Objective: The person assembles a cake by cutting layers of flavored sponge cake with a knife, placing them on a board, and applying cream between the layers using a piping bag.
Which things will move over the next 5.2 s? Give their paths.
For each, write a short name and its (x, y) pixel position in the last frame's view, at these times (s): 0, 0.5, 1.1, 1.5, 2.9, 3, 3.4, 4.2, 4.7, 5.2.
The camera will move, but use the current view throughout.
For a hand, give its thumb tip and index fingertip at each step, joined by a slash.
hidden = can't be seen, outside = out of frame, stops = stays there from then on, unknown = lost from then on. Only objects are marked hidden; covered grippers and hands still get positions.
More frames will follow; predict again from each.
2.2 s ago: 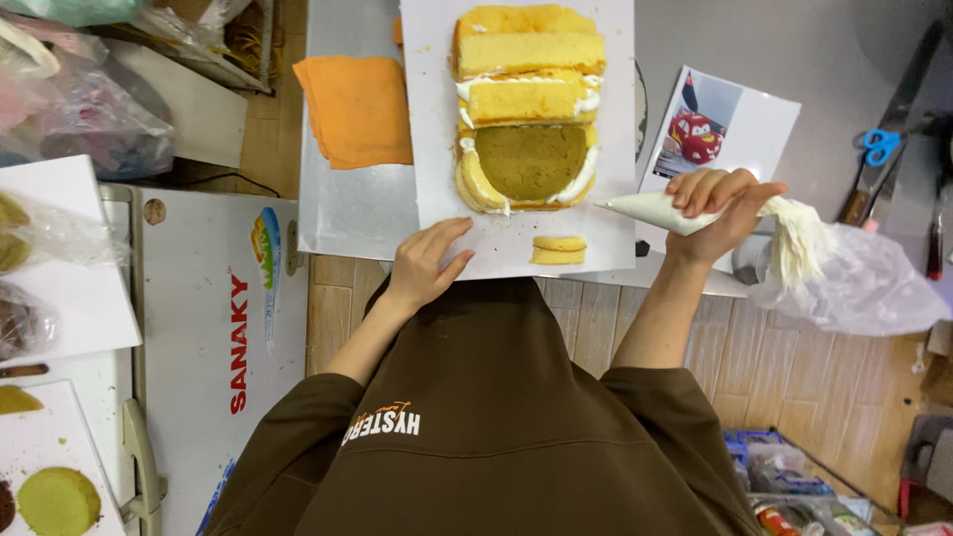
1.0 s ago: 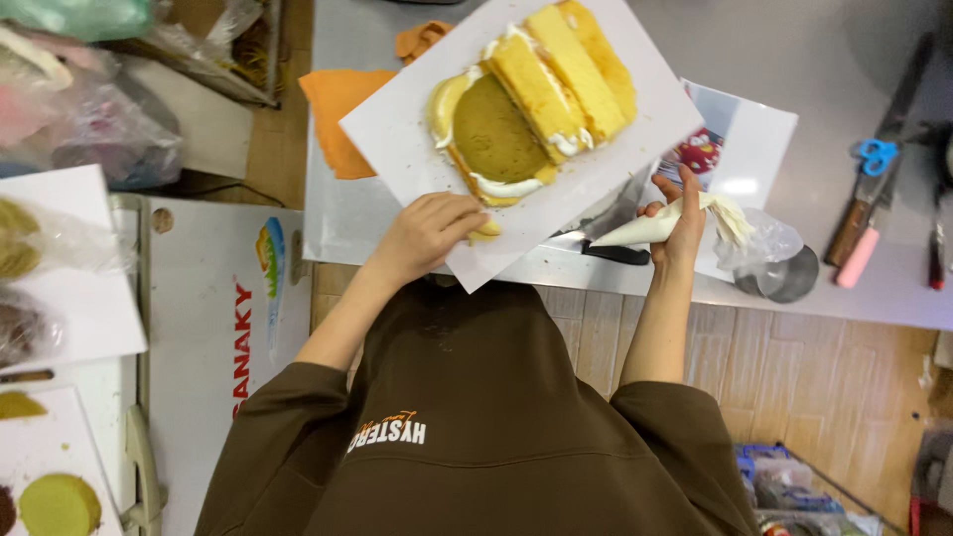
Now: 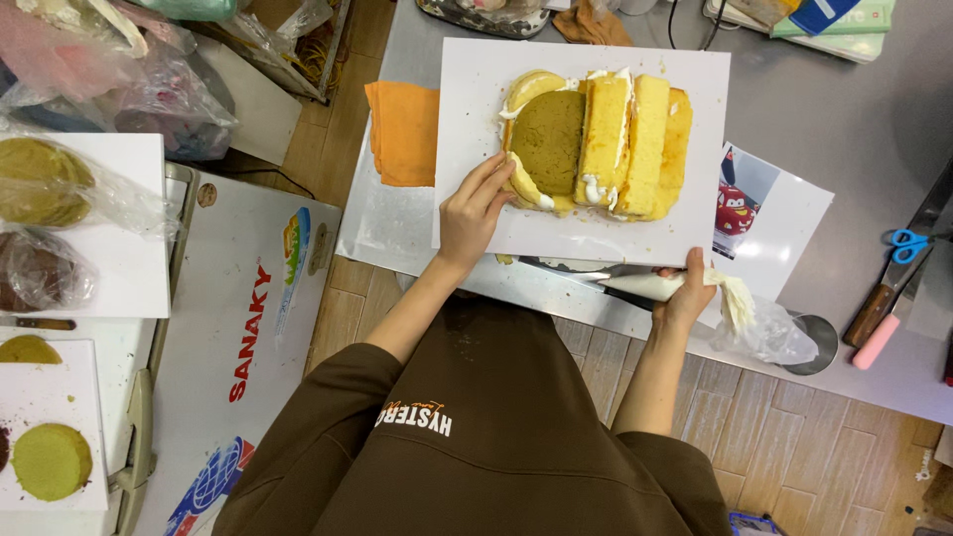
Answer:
white board with layered sponge cake: (588, 146) (587, 144) (586, 144) (586, 145) (576, 158) (582, 161) (581, 160) (585, 157) (583, 160) (577, 162)
piping bag of white cream: (692, 289) (694, 292) (697, 291) (695, 290) (715, 265) (713, 270) (701, 279) (902, 385) (820, 374) (823, 433)
small curved sponge piece: (523, 180) (524, 178) (520, 182) (521, 178) (505, 171) (510, 183) (511, 197) stops
left hand: (511, 193)/(509, 159) (515, 186)/(526, 161) (522, 207)/(514, 163) (521, 182)/(502, 144) (502, 209)/(508, 161) (513, 222)/(519, 177) (518, 234)/(506, 183) (449, 215)/(453, 164) (469, 221)/(468, 166) (458, 221)/(458, 170)
right hand: (697, 248)/(691, 249) (692, 252)/(689, 254) (694, 251)/(688, 253) (694, 251)/(686, 255) (674, 241)/(670, 233) (661, 255)/(667, 241) (626, 266)/(652, 235) outside (927, 406)/(866, 406) (879, 485)/(879, 410)

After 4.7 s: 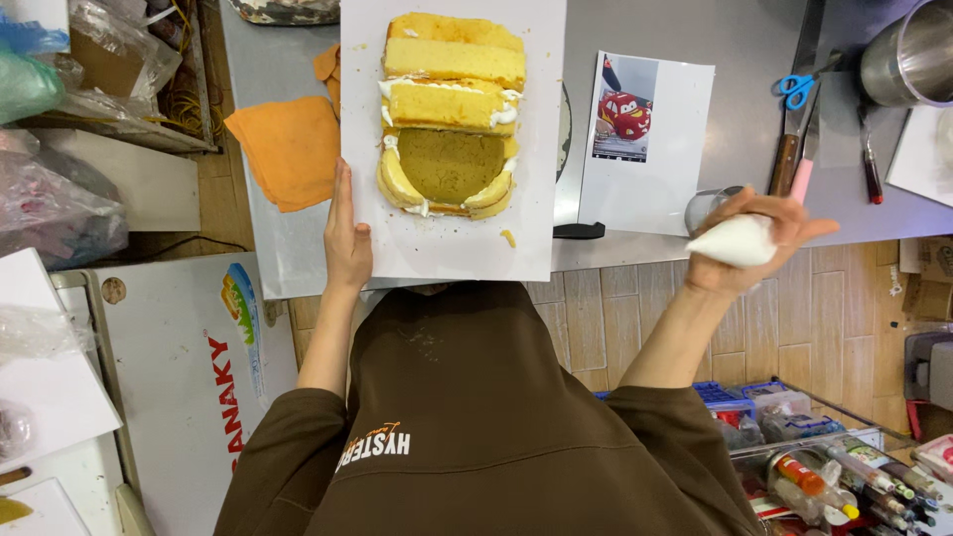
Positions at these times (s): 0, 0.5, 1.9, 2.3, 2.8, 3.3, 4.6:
white board with layered sponge cake: (451, 119) (445, 123) (488, 137) (494, 120) (499, 118) (494, 120) (500, 129)
piping bag of white cream: (742, 241) (752, 300) (782, 262) (771, 250) (755, 234) (715, 201) (764, 113)
left hand: (361, 221)/(344, 166) (352, 225)/(336, 174) (521, 291)/(515, 255) (581, 301)/(587, 246) (591, 302)/(602, 248) (556, 298)/(558, 264) (521, 287)/(514, 274)
right hand: (840, 234)/(787, 256) (812, 324)/(791, 257) (851, 244)/(809, 262) (825, 227)/(795, 248) (809, 211)/(780, 232) (761, 166)/(728, 192) (771, 113)/(779, 107)

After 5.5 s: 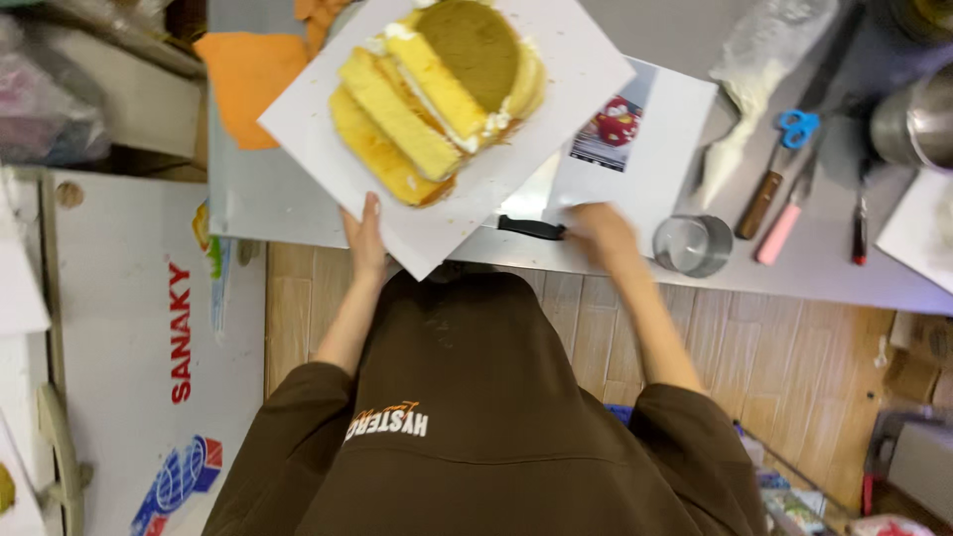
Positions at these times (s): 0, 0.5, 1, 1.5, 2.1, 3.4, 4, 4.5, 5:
white board with layered sponge cake: (441, 98) (443, 94) (444, 91) (446, 93) (442, 95) (443, 80) stops
black-handled broad knife: (506, 223) (501, 235) (437, 209) (430, 205) (431, 216) (527, 200) (533, 196) (532, 185) (527, 195)
left hand: (370, 194)/(355, 180) (342, 177)/(340, 163) (312, 133)/(293, 124) (311, 130)/(302, 124) (309, 129)/(303, 122) (457, 228)/(461, 221) (464, 228)/(469, 219) stops
right hand: (572, 229)/(569, 206) (594, 256)/(563, 225) (575, 209)/(563, 191) (572, 198)/(557, 185) (562, 217)/(549, 199) (538, 273)/(544, 239) (539, 268)/(543, 232) (537, 248)/(542, 218) (546, 257)/(551, 228)

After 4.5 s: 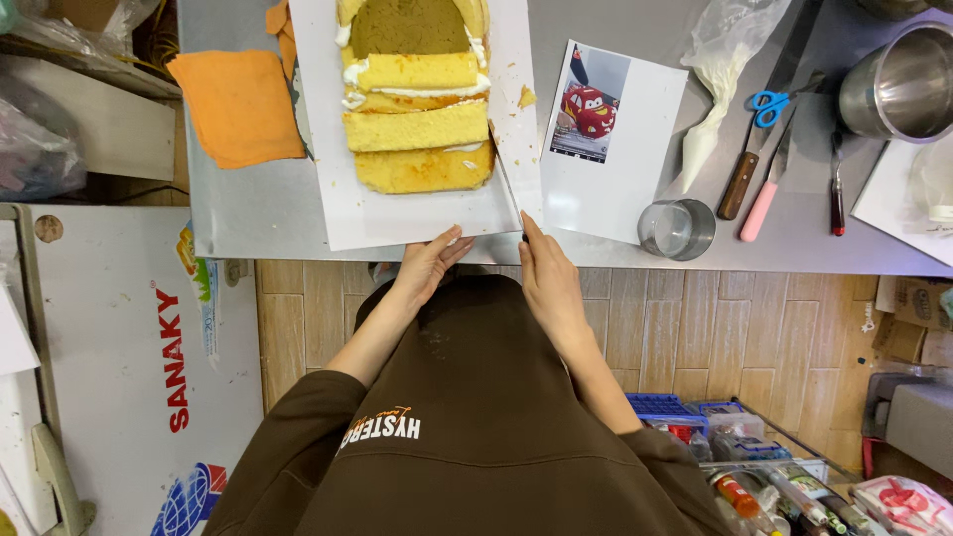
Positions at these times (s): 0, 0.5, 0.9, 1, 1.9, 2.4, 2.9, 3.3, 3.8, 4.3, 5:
white board with layered sponge cake: (415, 83) (415, 81) (415, 72) (417, 76) (402, 71) (403, 73) (398, 64) (387, 85) stops
black-handled broad knife: (508, 186) (514, 195) (514, 206) (491, 218) (485, 190) (483, 179) (520, 177) (467, 192) (467, 186) (465, 179) (485, 160)
left hand: (453, 231)/(457, 223) (451, 231)/(456, 224) (437, 234)/(434, 209) (373, 207)/(390, 198) (397, 200)/(400, 189) (404, 201)/(406, 194) (413, 231)/(416, 210) (342, 225)/(359, 212) (362, 234)/(375, 224) (364, 236)/(376, 225) (372, 238)/(383, 226)
right hand: (523, 246)/(525, 216) (532, 254)/(535, 225) (558, 259)/(549, 229) (538, 257)/(531, 232) (546, 225)/(531, 204) (531, 213)/(521, 190) (557, 234)/(552, 199) (484, 264)/(487, 227) (480, 261)/(485, 225) (478, 245)/(482, 212) (503, 228)/(505, 194)

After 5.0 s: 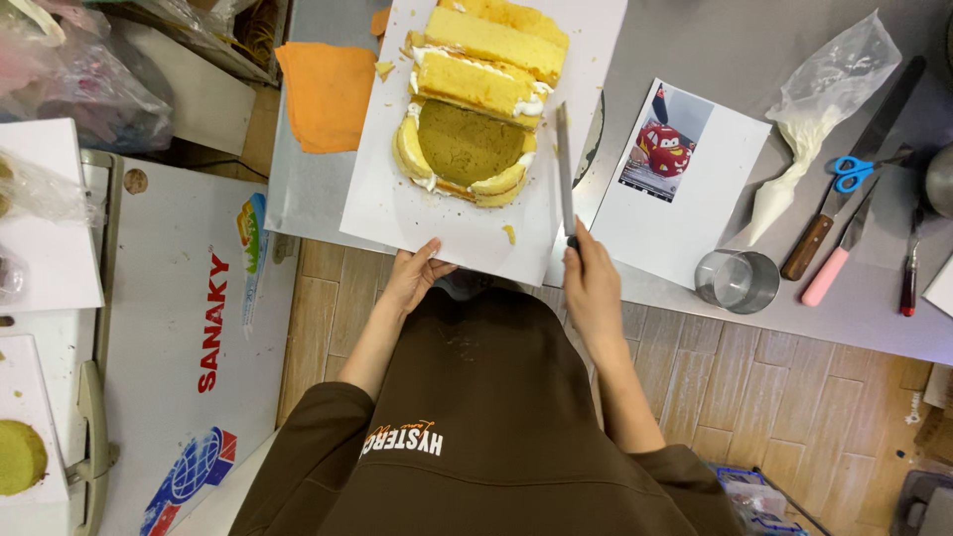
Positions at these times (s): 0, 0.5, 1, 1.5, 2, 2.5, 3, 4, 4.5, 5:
white board with layered sponge cake: (479, 101) (479, 99) (479, 87) (490, 92) (487, 91) (478, 97) (483, 96) (500, 109) (507, 112) (501, 103)
black-handled broad knife: (566, 182) (549, 176) (649, 174) (635, 211) (604, 202) (561, 223) (574, 246) (613, 228) (576, 236) (600, 246)
bunch of sponge trimmings: hidden hidden (521, 183) (521, 183) (521, 183) (522, 192) (529, 223) (568, 201) (523, 215) (562, 218)
left hand: (434, 240)/(444, 230) (423, 237)/(433, 228) (342, 190)/(357, 181) (354, 198)/(353, 192) (377, 216)/(369, 208) (452, 272)/(444, 258) (362, 238)/(393, 234) (309, 212)/(371, 187) (387, 230)/(429, 216) (370, 231)/(437, 219)
right hand: (571, 250)/(579, 218) (555, 236)/(559, 204) (668, 253)/(673, 218) (662, 266)/(660, 243) (625, 250)/(625, 230) (593, 261)/(585, 242) (606, 286)/(601, 268) (639, 270)/(637, 251) (607, 274)/(602, 257) (630, 289)/(626, 270)

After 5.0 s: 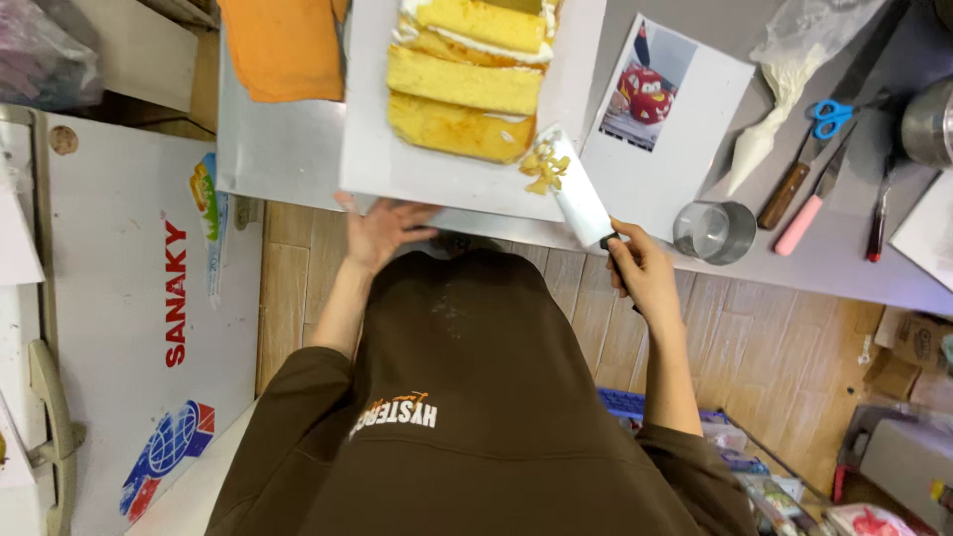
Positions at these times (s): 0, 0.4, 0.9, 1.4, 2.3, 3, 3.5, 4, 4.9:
white board with layered sponge cake: (474, 42) (470, 45) (480, 56) (481, 39) (469, 24) (432, 11) (432, 11) (432, 11) (443, 23)
black-handled broad knife: (581, 201) (599, 190) (585, 211) (570, 209) (480, 232) (319, 67) outside (307, 153) (344, 140)
bunch of sponge trimmings: (543, 167) (554, 161) (545, 177) (528, 163) (382, 170) outside hidden hidden hidden
left hand: (335, 190)/(409, 176) (366, 207)/(408, 184) (466, 218)/(488, 187) (286, 171)/(329, 147) (315, 131)/(308, 86) (191, 126)/(264, 118) (173, 170)/(229, 152) (214, 132)/(250, 124) (405, 137)/(414, 145)
right hand: (611, 245)/(608, 226) (626, 230)/(622, 212) (608, 257)/(605, 238) (589, 255)/(587, 237) (488, 283)/(496, 264) (360, 130)/(359, 109) outside (352, 214)/(377, 206) (480, 201)/(477, 203)

